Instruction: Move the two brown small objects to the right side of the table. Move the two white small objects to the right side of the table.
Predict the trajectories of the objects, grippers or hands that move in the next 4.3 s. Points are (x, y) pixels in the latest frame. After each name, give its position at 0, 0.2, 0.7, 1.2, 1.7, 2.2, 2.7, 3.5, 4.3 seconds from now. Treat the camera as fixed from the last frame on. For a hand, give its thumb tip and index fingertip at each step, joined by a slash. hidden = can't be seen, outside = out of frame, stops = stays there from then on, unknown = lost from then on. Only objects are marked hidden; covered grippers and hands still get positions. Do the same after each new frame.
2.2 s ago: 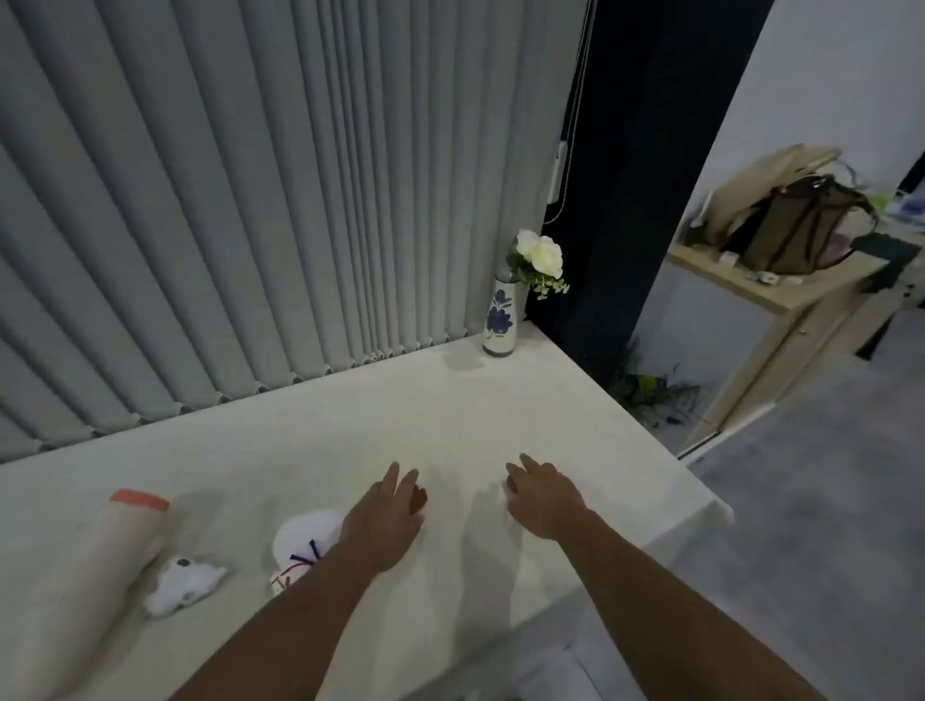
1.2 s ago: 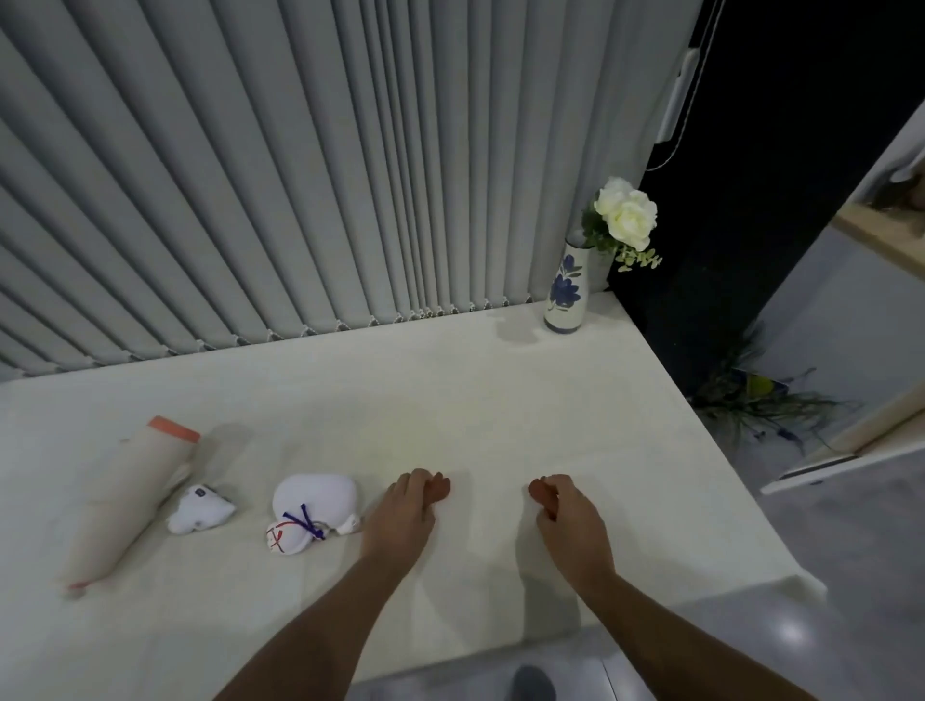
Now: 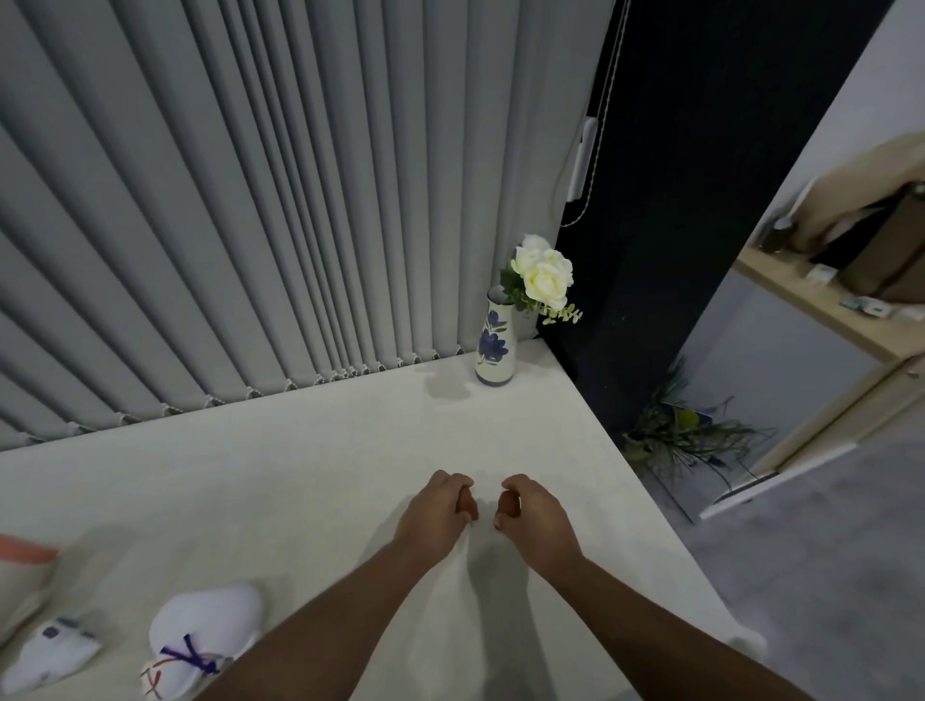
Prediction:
small white cat figurine: (51, 655) (51, 655) (51, 655) (51, 655) (51, 655) (51, 655) (51, 655) (77, 637) (85, 629)
white cat figurine with purple ribbon: (202, 639) (202, 639) (202, 639) (202, 639) (202, 639) (202, 639) (202, 639) (181, 634) (193, 603)
left hand: (462, 514)/(471, 487) (459, 519)/(471, 488) (458, 524)/(475, 495) (454, 526)/(477, 500) (448, 523)/(443, 478) (293, 593)/(280, 553) (88, 692)/(58, 649) (41, 691)/(45, 636) (46, 661)/(70, 636)
right hand: (503, 516)/(502, 486) (504, 516)/(503, 494) (506, 518)/(503, 495) (503, 521)/(502, 500) (489, 537)/(504, 481) (355, 627)/(366, 554) outside/(203, 624) outside/(175, 601) (151, 654)/(175, 618)

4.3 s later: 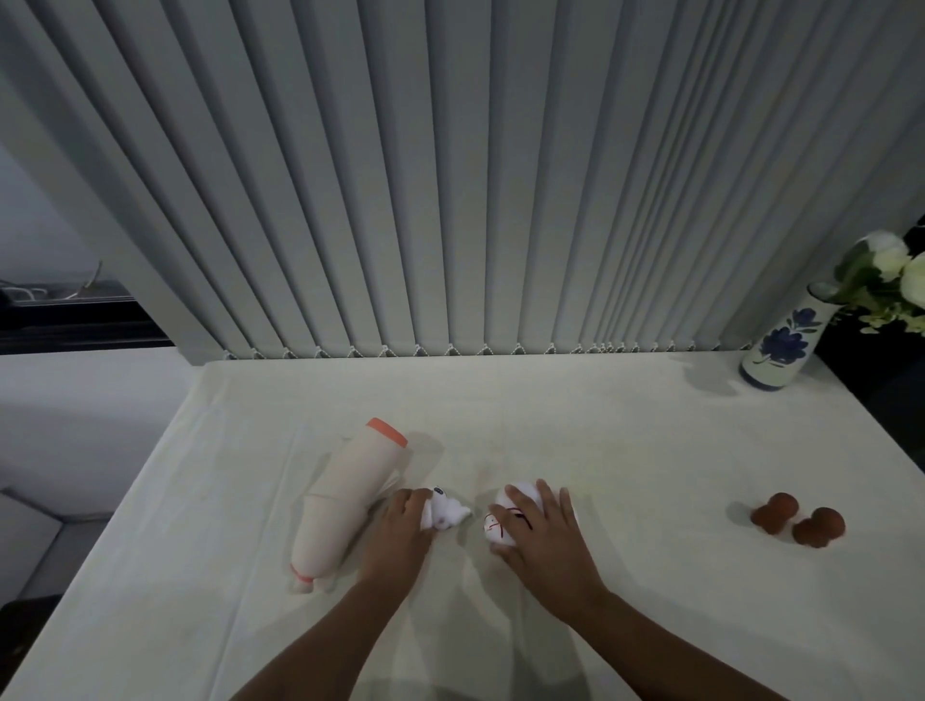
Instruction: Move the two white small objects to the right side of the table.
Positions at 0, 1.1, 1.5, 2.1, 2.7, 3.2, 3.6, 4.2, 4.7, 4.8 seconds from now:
small white cat figurine: (442, 510) (512, 475) (589, 459) (615, 453) stops
white cat figurine with purple ribbon: (510, 516) (597, 471) (660, 470) (685, 466) (685, 471) (690, 472) (690, 470) (692, 468) (691, 480) (691, 480)
left hand: (436, 525)/(432, 512) (511, 476)/(498, 455) (605, 453)/(578, 441) (624, 449)/(612, 431) (631, 446)/(625, 430) (634, 448)/(628, 432) (632, 449)/(627, 431) (621, 449)/(619, 426) (571, 458)/(569, 437) (550, 458)/(549, 437)
right hand: (499, 546)/(503, 524) (604, 454)/(601, 461) (663, 446)/(660, 457) (688, 459)/(687, 464) (696, 476)/(675, 449) (703, 479)/(679, 456) (703, 479)/(679, 458) (703, 474)/(680, 459) (686, 481)/(683, 437) (665, 485)/(668, 440)

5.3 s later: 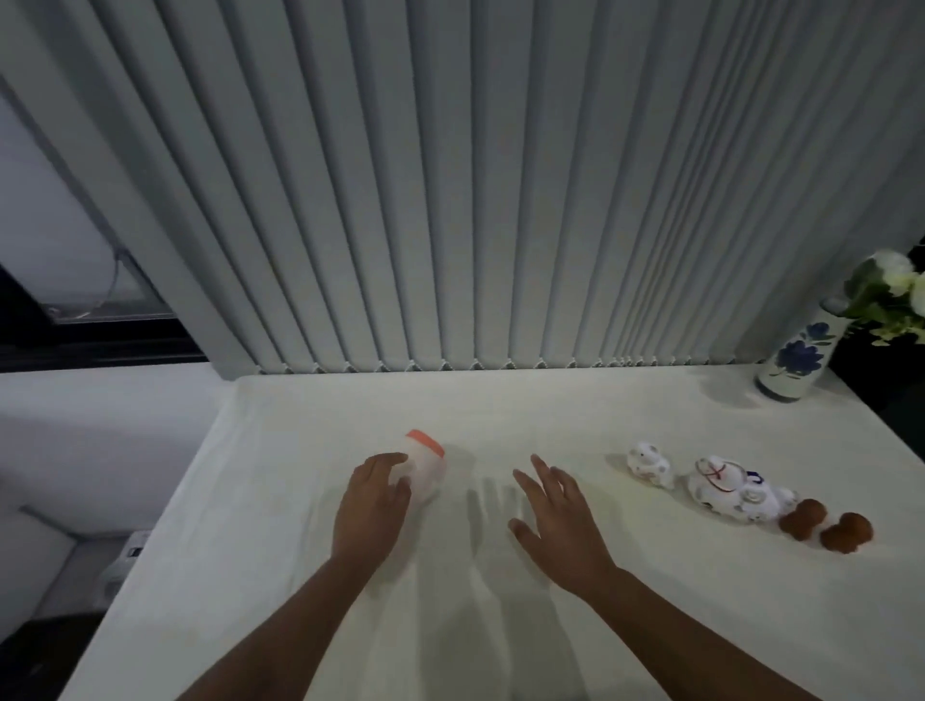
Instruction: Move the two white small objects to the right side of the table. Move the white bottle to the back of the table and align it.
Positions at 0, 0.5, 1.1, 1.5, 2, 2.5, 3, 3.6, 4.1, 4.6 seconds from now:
bottle-shaped white doll with orange base: (410, 477) (410, 477) (375, 501) (377, 496) (381, 473) (392, 467) (390, 456) (391, 416) (408, 423) (466, 458)
left hand: (402, 483)/(402, 462) (327, 537)/(335, 495) (350, 573)/(347, 486) (360, 568)/(349, 482) (381, 536)/(358, 459) (394, 521)/(371, 451) (385, 481)/(372, 434) (374, 402)/(381, 383) (393, 406)/(394, 400) (456, 458)/(451, 432)
right hand: (511, 515)/(516, 466) (380, 585)/(397, 497) (352, 565)/(370, 483) (347, 554)/(374, 477) (383, 499)/(393, 462) (408, 477)/(405, 456) (414, 444)/(400, 428) (397, 400)/(394, 381) (413, 404)/(411, 386) (473, 442)/(467, 422)

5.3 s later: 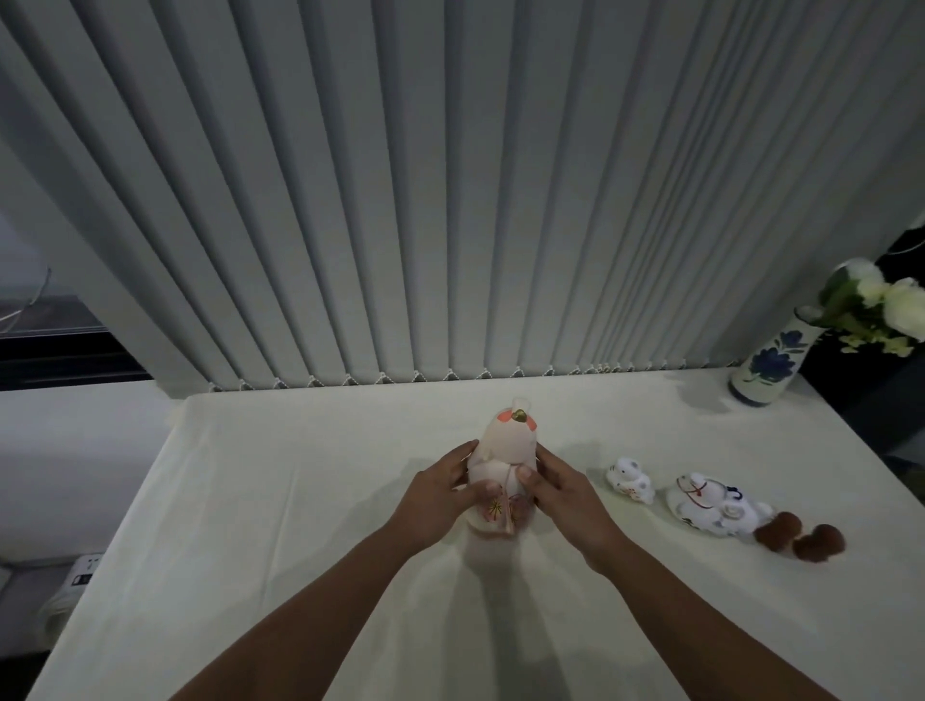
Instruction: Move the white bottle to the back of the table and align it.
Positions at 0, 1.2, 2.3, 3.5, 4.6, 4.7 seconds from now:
bottle-shaped white doll with orange base: (503, 473) (591, 421) (586, 416) (712, 345) (726, 345) (725, 346)
left hand: (503, 491)/(496, 448) (598, 441)/(571, 408) (581, 453)/(569, 396) (713, 384)/(695, 345) (723, 378)/(710, 342) (720, 377)/(706, 341)
right hand: (519, 467)/(509, 439) (606, 422)/(591, 399) (596, 452)/(599, 417) (720, 372)/(718, 342) (734, 376)/(746, 350) (733, 377)/(746, 352)

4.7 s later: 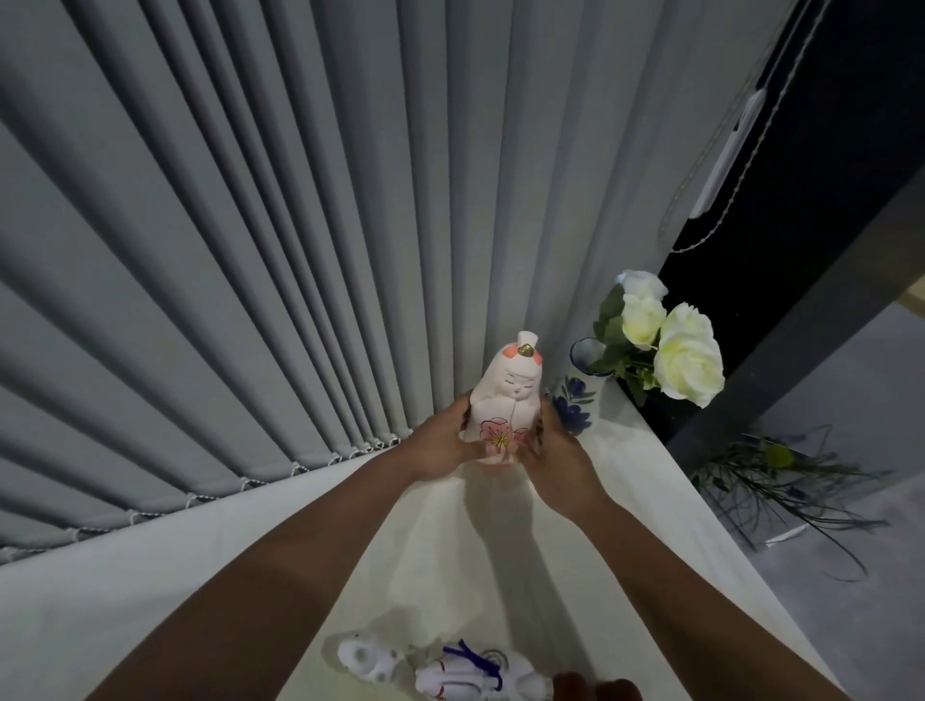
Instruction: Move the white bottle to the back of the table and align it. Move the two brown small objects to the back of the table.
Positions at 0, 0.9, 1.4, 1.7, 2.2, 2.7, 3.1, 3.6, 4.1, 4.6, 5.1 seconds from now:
small brown figurine: (572, 688) (572, 688) (572, 688) outside (583, 690) (652, 633) (649, 562) (616, 499) stops
small brown figurine: (617, 691) (617, 691) (617, 691) outside (624, 700) (702, 638) (689, 565) (649, 498) (637, 491) stops
left hand: (498, 453)/(488, 393) (518, 601)/(494, 528) outside/(569, 647) outside/(574, 651) outside/(582, 664) (676, 667)/(657, 615) (667, 577)/(649, 539) (633, 513)/(617, 479) (621, 506)/(615, 482) (622, 512)/(608, 468) (595, 538)/(574, 491)
right hand: (519, 444)/(536, 401) (550, 543)/(562, 505) (619, 696)/(608, 636) outside/(609, 668) outside/(621, 674) (705, 657)/(719, 642) (696, 589)/(704, 568) (657, 508)/(658, 496) (646, 498)/(644, 492) (652, 504)/(639, 467) (682, 554)/(669, 536)

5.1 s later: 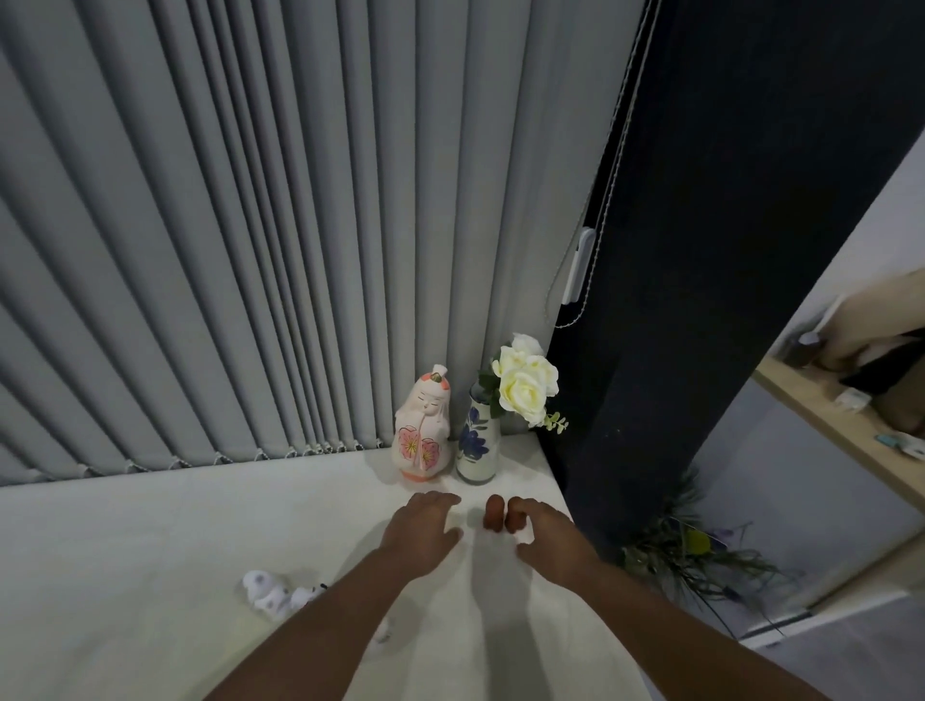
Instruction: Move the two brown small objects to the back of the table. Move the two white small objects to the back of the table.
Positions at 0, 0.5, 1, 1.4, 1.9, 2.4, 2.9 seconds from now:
small white cat figurine: (267, 594) (279, 593) (291, 591) (285, 608) (297, 578) (319, 540) (376, 495)
white cat figurine with purple ribbon: (311, 598) (311, 598) (326, 615) (329, 634) (333, 605) (363, 557) (412, 502)
left hand: (461, 526)/(458, 492) (313, 557)/(318, 526) (269, 606)/(292, 564) (278, 622)/(290, 589) (293, 582)/(301, 559) (313, 546)/(325, 530) (358, 490)/(373, 477)
right hand: (525, 548)/(518, 533) (394, 597)/(400, 552) (306, 653)/(324, 592) (308, 663)/(328, 623) (313, 620)/(333, 581) (345, 569)/(365, 534) (403, 500)/(417, 481)

